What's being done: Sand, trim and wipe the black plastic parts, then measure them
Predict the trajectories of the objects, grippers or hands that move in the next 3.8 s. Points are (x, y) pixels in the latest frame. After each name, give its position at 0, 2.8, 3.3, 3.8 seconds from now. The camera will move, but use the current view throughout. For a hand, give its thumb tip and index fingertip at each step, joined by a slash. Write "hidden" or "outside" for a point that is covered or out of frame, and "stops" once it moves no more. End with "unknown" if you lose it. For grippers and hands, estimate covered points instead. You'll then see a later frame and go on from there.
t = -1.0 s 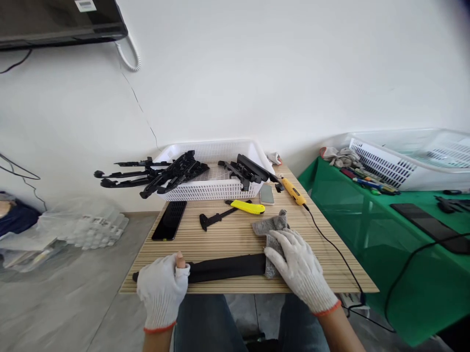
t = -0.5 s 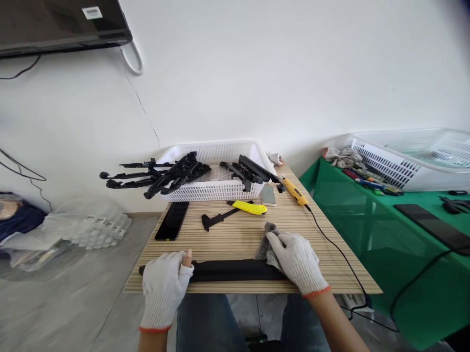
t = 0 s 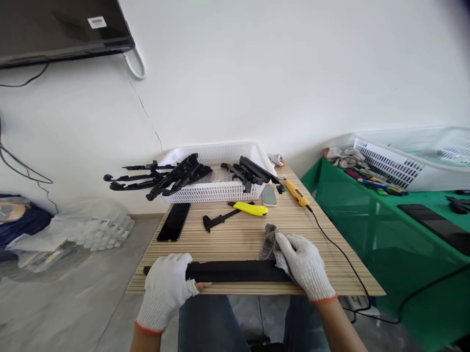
grey cloth: (274, 248) (308, 256) (302, 255) (297, 260)
right hand: (277, 234)/(281, 253) (306, 249)/(302, 243) (305, 245)/(300, 246) (295, 236)/(303, 259)

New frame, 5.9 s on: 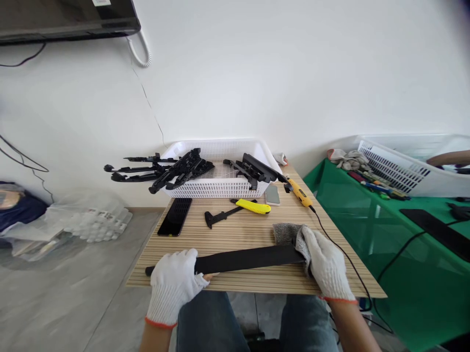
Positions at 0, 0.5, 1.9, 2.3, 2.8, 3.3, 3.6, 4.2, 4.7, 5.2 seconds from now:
long black plastic part: (232, 261) (228, 257) (222, 250) (232, 261) (233, 262) (229, 263) (235, 261) stops
grey cloth: hidden hidden (263, 245) (299, 236) (293, 232) (246, 251) (222, 255) (272, 243) (219, 248) (220, 250)
left hand: (208, 268)/(191, 266) (211, 264)/(194, 265) (214, 258)/(193, 262) (215, 266)/(196, 265) (215, 267)/(195, 265) (211, 266)/(194, 265) (206, 263)/(198, 266) (218, 267)/(197, 264) (206, 261)/(197, 239) (209, 265)/(205, 250)

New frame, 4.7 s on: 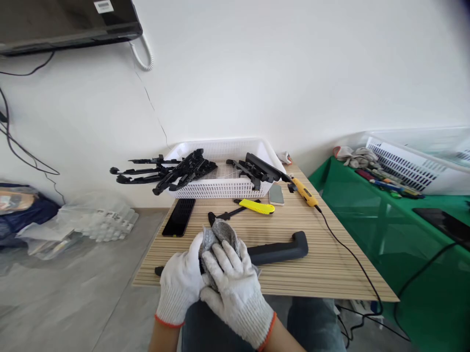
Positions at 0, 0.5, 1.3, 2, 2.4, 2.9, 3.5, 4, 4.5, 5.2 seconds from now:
grey cloth: (222, 248) (223, 250) (248, 260) (243, 262) (227, 262) (242, 258) (295, 254) (284, 252) (243, 262) (260, 262)
left hand: (210, 262)/(201, 240) (213, 265)/(209, 251) (213, 273)/(209, 251) (209, 268)/(207, 250) (194, 259)/(201, 251) (211, 265)/(207, 249) (219, 265)/(205, 255) (218, 265)/(204, 253) (208, 263)/(204, 253) (219, 268)/(206, 250)
right hand: (204, 288)/(203, 255) (210, 291)/(206, 257) (291, 249)/(288, 233) (222, 251)/(222, 243) (203, 252)/(205, 245) (224, 258)/(220, 245) (287, 244)/(278, 236) (268, 241)/(264, 233) (219, 258)/(220, 242) (246, 257)/(240, 244)

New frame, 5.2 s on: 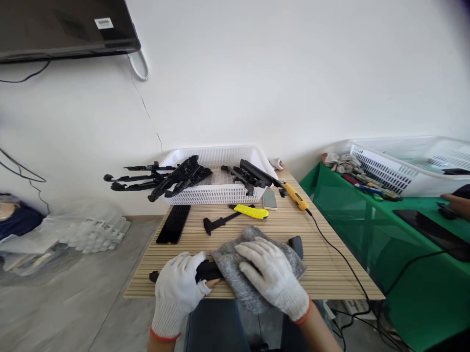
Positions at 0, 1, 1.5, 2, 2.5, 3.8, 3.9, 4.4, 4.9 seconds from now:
long black plastic part: (229, 267) (238, 256) (235, 256) (237, 258) (243, 252) (242, 257) (253, 259) stops
grey cloth: (256, 266) (298, 252) (281, 257) (231, 257) (290, 250) (305, 237) stops
black caliper: (221, 221) (221, 221) (221, 221) (221, 221) (221, 221) (230, 236) (229, 236) (230, 239) (227, 234)
left hand: (215, 274)/(202, 257) (189, 262)/(180, 247) (189, 266)/(180, 254) (188, 274)/(180, 268) (192, 269)/(190, 262) (177, 274)/(185, 272) (178, 267)/(185, 266) (205, 247)/(208, 241) (212, 247)/(209, 241)
right hand: (242, 262)/(236, 250) (290, 240)/(284, 233) (258, 246)/(264, 248) (215, 261)/(213, 250) (285, 232)/(283, 232) (237, 228)/(234, 227) (237, 228)/(234, 228) (238, 239)/(232, 234) (229, 235)/(220, 233)

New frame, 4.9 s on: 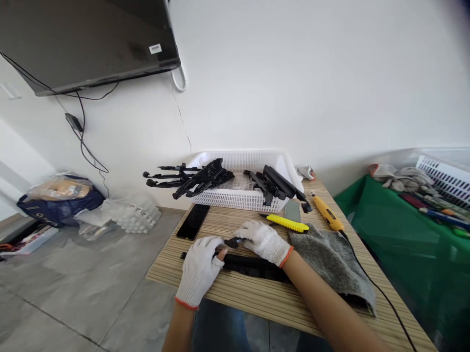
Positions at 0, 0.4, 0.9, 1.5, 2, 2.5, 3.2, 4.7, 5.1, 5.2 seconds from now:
black caliper: (242, 240) (237, 237) (242, 257) (236, 261) (233, 256) (229, 247) (239, 254) (253, 292) (258, 290) (258, 291)
left hand: (225, 250)/(223, 242) (225, 258)/(220, 236) (214, 256)/(220, 254) (212, 254)/(203, 272) (204, 252)/(196, 268) (199, 246)/(203, 232) (198, 251)/(199, 232) (246, 326)/(246, 309) (246, 311)/(246, 288) (248, 313)/(248, 291)
right hand: (244, 240)/(234, 237) (242, 237)/(229, 229) (237, 258)/(246, 249) (224, 271)/(225, 246) (242, 258)/(241, 242) (241, 254)/(240, 240) (240, 258)/(238, 249) (252, 312)/(255, 286) (259, 311)/(266, 282) (260, 312)/(266, 285)

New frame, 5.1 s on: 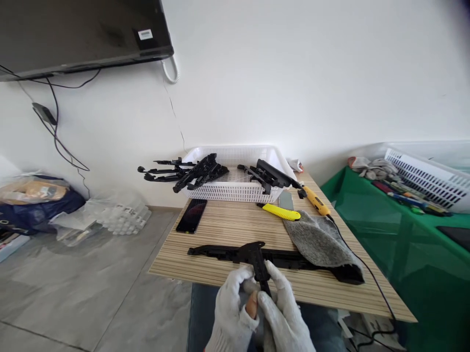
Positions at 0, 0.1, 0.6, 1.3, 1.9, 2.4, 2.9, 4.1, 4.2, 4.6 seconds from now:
long black plastic part: (273, 258) (273, 258) (273, 258) (267, 261) (264, 257) (264, 258) (263, 259) (265, 255) (265, 255) (257, 251)
black caliper: (261, 272) (260, 273) (264, 272) (256, 258) (245, 239) (243, 243) (243, 246) (245, 236) (247, 226) (256, 226)
left hand: (251, 292)/(249, 273) (253, 293)/(251, 274) (251, 290)/(255, 292) (202, 249)/(206, 241) (209, 248)/(210, 242) (210, 248)/(212, 244) (211, 248)/(213, 243) (232, 254)/(216, 232) (232, 253)/(220, 235) (221, 249)/(216, 241)
right hand: (264, 289)/(266, 266) (265, 290)/(267, 268) (259, 287)/(262, 289) (268, 268)/(260, 257) (250, 240)/(243, 236) (250, 241)/(251, 239) (248, 243)/(255, 245) (249, 233)/(255, 235) (254, 224)/(261, 229) (263, 216)/(276, 227)

